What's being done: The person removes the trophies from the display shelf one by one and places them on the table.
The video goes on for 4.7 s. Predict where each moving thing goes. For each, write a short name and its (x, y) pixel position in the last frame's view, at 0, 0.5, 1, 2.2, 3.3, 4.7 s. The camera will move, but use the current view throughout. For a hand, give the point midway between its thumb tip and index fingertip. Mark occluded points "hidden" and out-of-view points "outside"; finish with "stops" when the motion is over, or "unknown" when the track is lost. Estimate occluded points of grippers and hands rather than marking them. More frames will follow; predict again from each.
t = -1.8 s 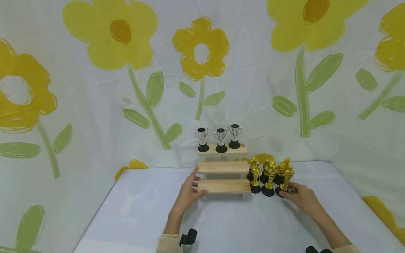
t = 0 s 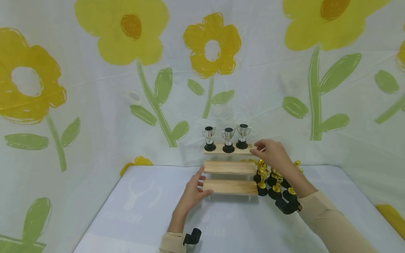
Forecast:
small silver trophy cup with black base: (242, 136) (242, 136) (242, 136) (244, 139) (246, 147) (269, 189)
right hand: (252, 149) (242, 140) (240, 141) (242, 146) (243, 154) (265, 196)

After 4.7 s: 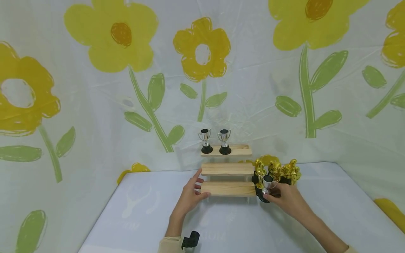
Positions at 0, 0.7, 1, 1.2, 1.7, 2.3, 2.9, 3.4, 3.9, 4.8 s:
small silver trophy cup with black base: (266, 188) (262, 197) stops
right hand: (264, 196) (262, 204) (262, 204) (261, 204) (261, 204) (261, 204) (261, 204) (267, 201) (269, 192) (257, 171)

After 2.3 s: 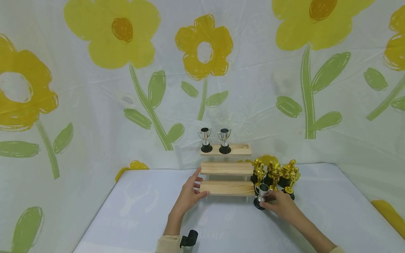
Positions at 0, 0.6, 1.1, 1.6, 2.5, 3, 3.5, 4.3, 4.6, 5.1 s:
right hand: (260, 203) (260, 204) (265, 201) (269, 192) (257, 171) (243, 161) (231, 150) (222, 145) stops

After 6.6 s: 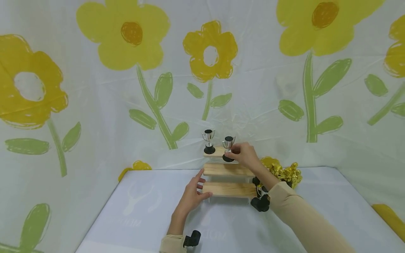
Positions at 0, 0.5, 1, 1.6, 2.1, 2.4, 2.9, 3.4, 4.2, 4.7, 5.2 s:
small silver trophy cup with black base: (228, 149) (233, 155) (243, 166) (266, 178) (286, 184) (287, 192) (280, 198) (277, 201) stops
right hand: (226, 154) (229, 161) (239, 173) (264, 185) (282, 191) (283, 198) (277, 205) (276, 207) (275, 209) (275, 209) (282, 212)

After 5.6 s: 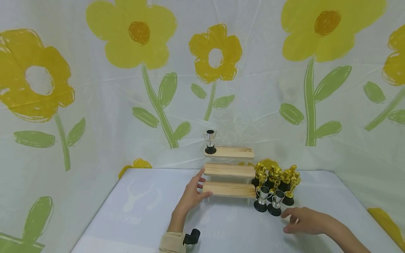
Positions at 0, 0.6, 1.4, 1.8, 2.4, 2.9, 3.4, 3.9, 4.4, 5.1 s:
right hand: (282, 225) (266, 215) (237, 192) (223, 176) (213, 152) (210, 143) (207, 146) (207, 147) (207, 148) (211, 152)

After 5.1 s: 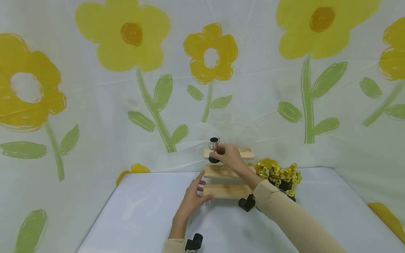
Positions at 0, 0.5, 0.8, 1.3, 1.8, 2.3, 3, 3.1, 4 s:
small silver trophy cup with black base: (214, 150) (219, 156) (223, 161) (228, 171) (241, 187) (263, 204) (295, 208) stops
right hand: (211, 154) (215, 161) (219, 167) (224, 177) (237, 192) (260, 209) (291, 212) stops

